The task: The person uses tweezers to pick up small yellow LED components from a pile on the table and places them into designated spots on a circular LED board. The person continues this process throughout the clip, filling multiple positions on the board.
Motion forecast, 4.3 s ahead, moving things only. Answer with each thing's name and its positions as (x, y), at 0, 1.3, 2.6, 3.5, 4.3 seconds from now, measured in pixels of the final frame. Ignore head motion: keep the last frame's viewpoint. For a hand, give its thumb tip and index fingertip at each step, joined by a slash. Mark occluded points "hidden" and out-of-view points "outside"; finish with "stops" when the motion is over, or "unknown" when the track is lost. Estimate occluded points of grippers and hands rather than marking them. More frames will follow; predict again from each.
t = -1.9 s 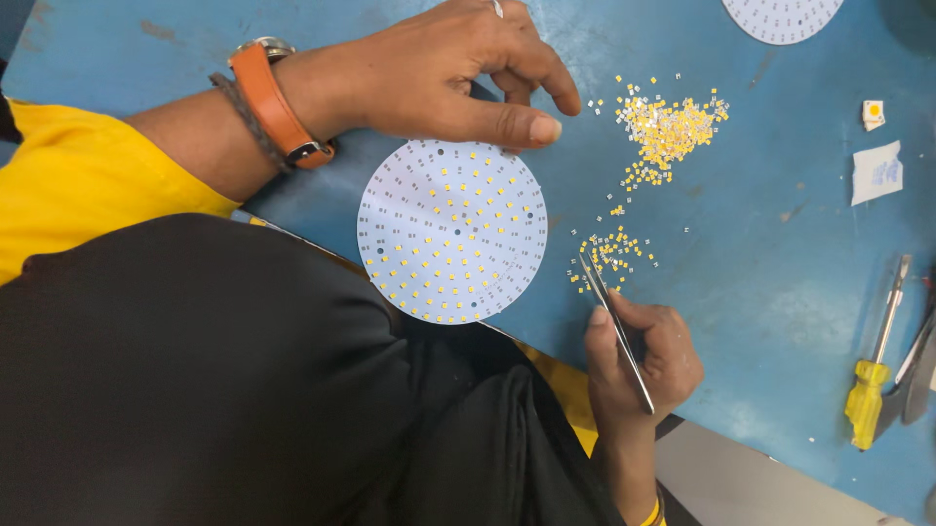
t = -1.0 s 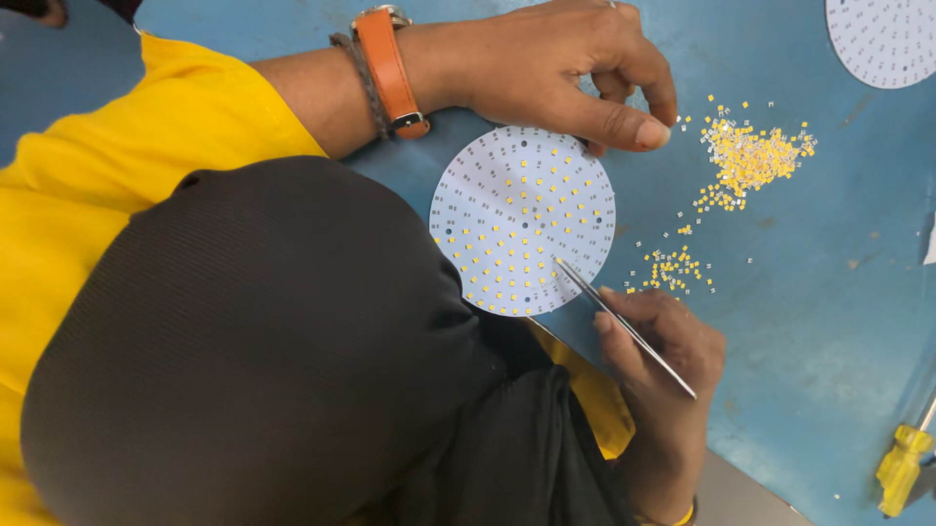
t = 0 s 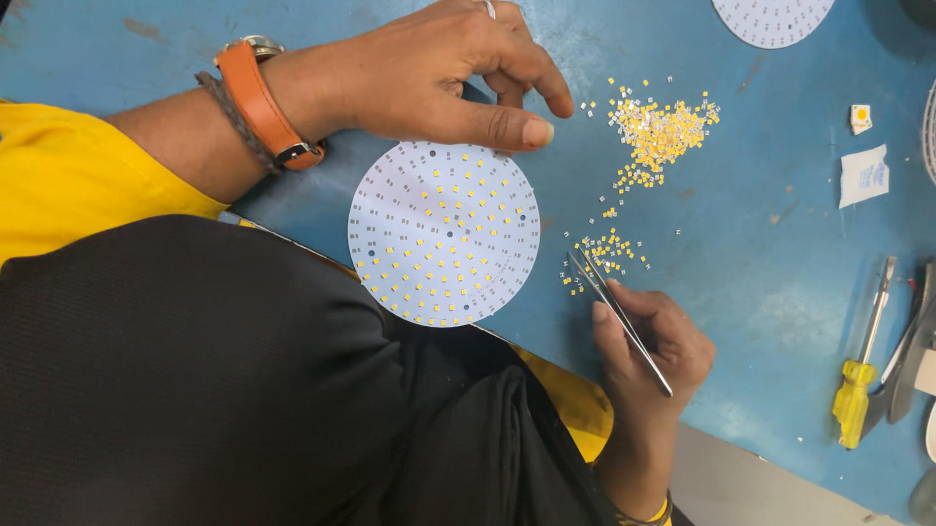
metal tweezers: (626, 324) (466, 303) (609, 346) (609, 327) (704, 296)
left hand: (539, 150)/(555, 112) (501, 197)/(532, 180) (514, 148)/(537, 109) (509, 153)/(530, 111) (499, 150)/(530, 109)
right hand: (603, 300)/(618, 287) (442, 288)/(448, 270) (585, 321)/(592, 315) (592, 300)/(602, 298) (723, 314)/(702, 308)

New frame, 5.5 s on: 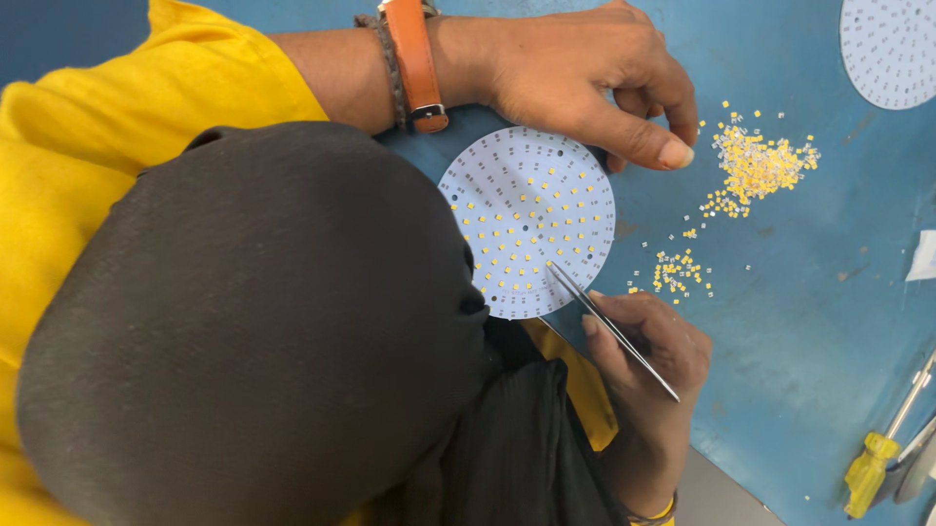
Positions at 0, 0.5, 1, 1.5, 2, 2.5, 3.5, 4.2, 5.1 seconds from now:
metal tweezers: (614, 332) (689, 368) (671, 363) (665, 366) (609, 340) (592, 326) (674, 366) (604, 347) (694, 372)
tiny yellow LED chip: hidden (656, 286) (656, 286) (656, 286) (558, 264) (532, 256) hidden hidden hidden
tiny yellow LED chip: hidden hidden hidden hidden hidden hidden (629, 289) (543, 278) hidden
left hand: (674, 167)/(675, 144) (677, 161)/(688, 129) (675, 163)/(681, 125) (671, 161)/(681, 128) (675, 164)/(679, 139) (660, 167)/(661, 142) (658, 170)/(674, 130) (658, 171)/(660, 141) (643, 166)/(662, 130)
right hand: (596, 319)/(609, 304) (670, 342)/(685, 340) (650, 343)/(667, 338) (645, 346)/(662, 345) (586, 320)/(601, 311) (568, 307)/(583, 295) (656, 340)/(670, 339) (579, 329)/(601, 325) (683, 349)/(694, 346)

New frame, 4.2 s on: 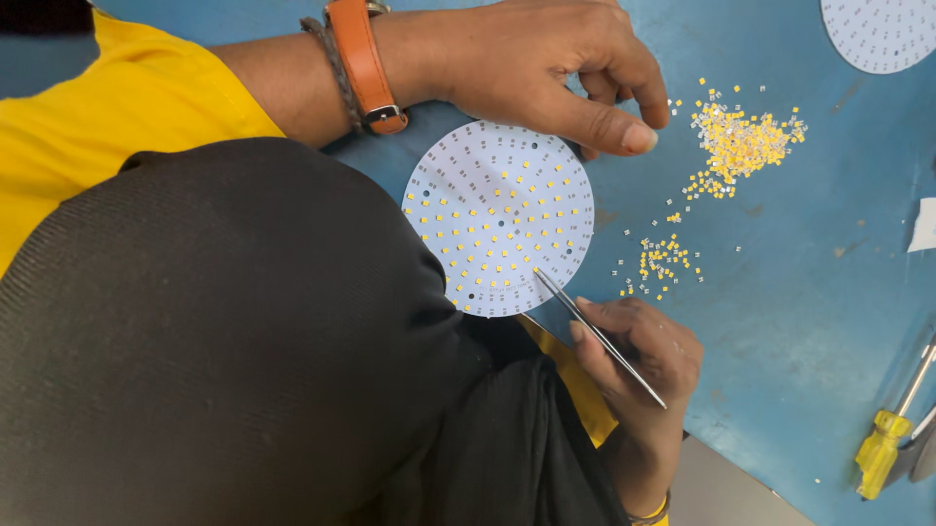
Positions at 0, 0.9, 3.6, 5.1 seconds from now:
metal tweezers: (601, 339) (699, 361) (743, 505) (622, 379)
left hand: (642, 152)/(647, 121) (628, 148)/(649, 109) (536, 112)/(580, 85) (541, 125)/(540, 92)
right hand: (574, 322)/(597, 316) (686, 338)/(697, 334) (735, 491)/(751, 497) (608, 357)/(624, 355)

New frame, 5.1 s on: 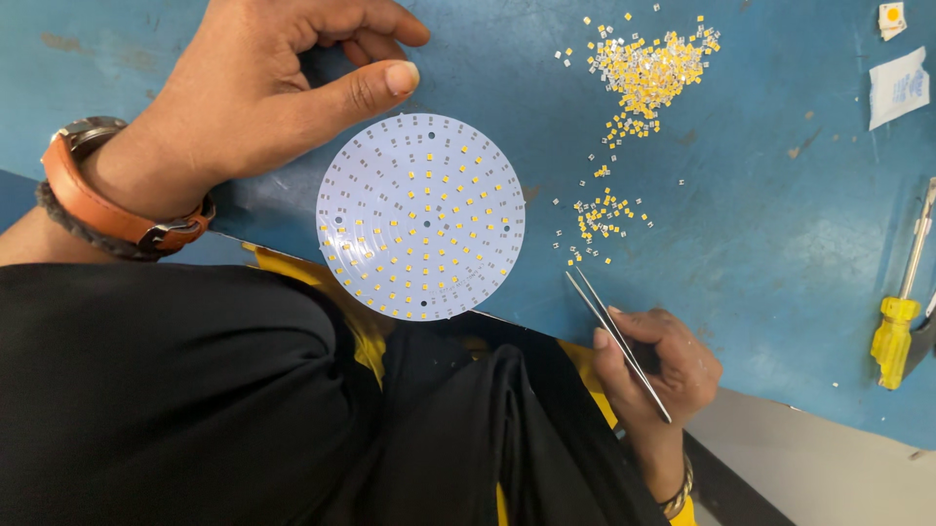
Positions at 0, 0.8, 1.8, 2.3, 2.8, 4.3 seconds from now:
metal tweezers: (623, 346) (617, 338) (581, 319) (658, 309) (652, 309) (638, 305)
round white LED board with yellow LEDs: (421, 218) (422, 212) (420, 207) (421, 198) (426, 200) (438, 199)
tiny yellow LED chip: (569, 262) (569, 262) (507, 257) hidden hidden hidden
left hand: (407, 85)/(406, 39) (398, 129)/(424, 47) (406, 88)/(423, 28) (392, 79)/(403, 26) (395, 81)/(378, 37) (410, 95)/(438, 21)
right hand: (603, 323)/(621, 318) (595, 321)/(615, 310) (552, 304)/(569, 294) (639, 294)/(654, 287) (627, 296)/(644, 286) (618, 286)/(633, 282)

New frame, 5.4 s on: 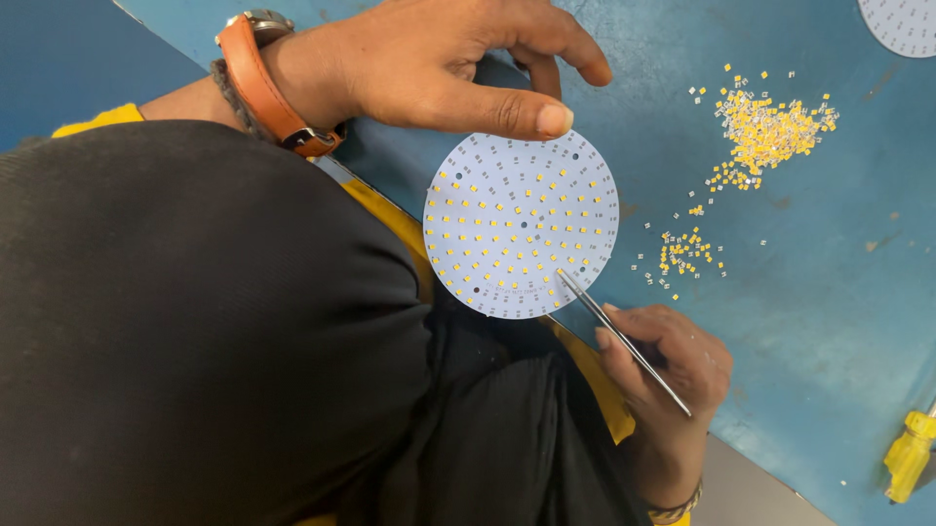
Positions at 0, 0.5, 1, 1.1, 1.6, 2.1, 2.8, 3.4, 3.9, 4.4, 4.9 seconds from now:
metal tweezers: (624, 343) (727, 371) (701, 360) (699, 357) (701, 356) (662, 344) (723, 356) (695, 355) (701, 350) (741, 367) (753, 355)
left hand: (554, 140)/(590, 74) (561, 140)/(602, 80) (562, 161)/(605, 92) (563, 161)/(605, 91) (550, 155)/(591, 81) (561, 137)/(602, 77) (568, 140)/(608, 78) (556, 145)/(595, 81) (555, 137)/(590, 76) (551, 139)/(594, 72) (588, 120)/(628, 63)
right hand: (599, 327)/(620, 323) (704, 342)/(717, 337) (683, 336)/(701, 328) (680, 335)/(700, 327) (681, 333)/(699, 326) (633, 338)/(650, 321) (702, 330)/(717, 325) (675, 336)/(696, 324) (681, 329)/(700, 317) (740, 360)/(733, 351) (739, 355)/(740, 342)

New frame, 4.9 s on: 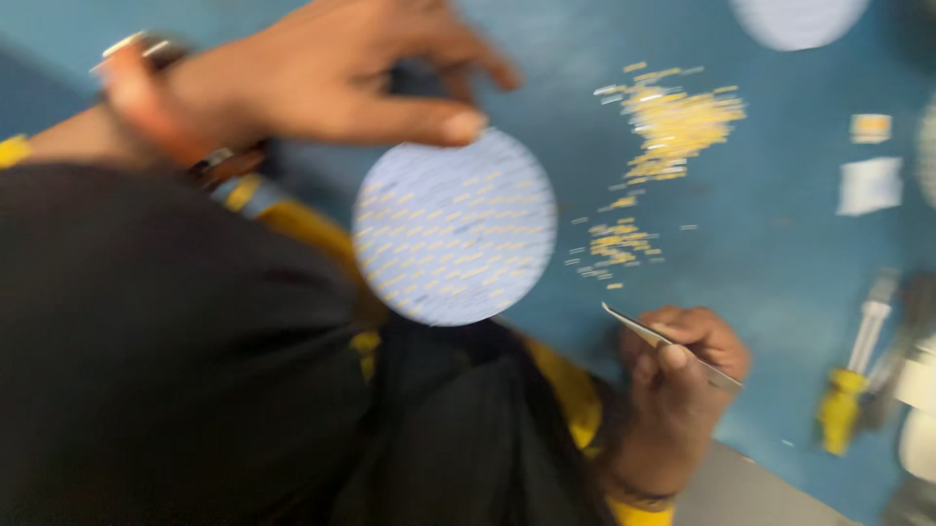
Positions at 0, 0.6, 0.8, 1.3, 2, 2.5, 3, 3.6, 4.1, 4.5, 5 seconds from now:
metal tweezers: (671, 346) (607, 333) (603, 330) (644, 364) (650, 360) (656, 355) (638, 351) (631, 350) (580, 347) (676, 304) (604, 339)
tiny yellow LED chip: (614, 286) (614, 286) (614, 286) (614, 286) (614, 286) (614, 286) (614, 286) (579, 281) (511, 286) hidden hidden
left hand: (472, 143)/(509, 81) (459, 147)/(481, 84) (459, 148)/(483, 83) (444, 150)/(482, 85) (455, 151)/(490, 85) (441, 149)/(475, 84) (447, 140)/(481, 81) (454, 130)/(480, 75) (454, 142)/(476, 81) (450, 159)/(475, 98) (447, 158)/(478, 83)
right hand: (659, 348)/(659, 335) (583, 329)/(593, 311) (577, 325)/(587, 307) (622, 347)/(633, 341) (629, 341)/(645, 334) (634, 335)/(647, 329) (623, 336)/(637, 324) (606, 332)/(621, 326) (553, 335)/(573, 326) (655, 283)/(668, 279) (585, 319)/(602, 312)

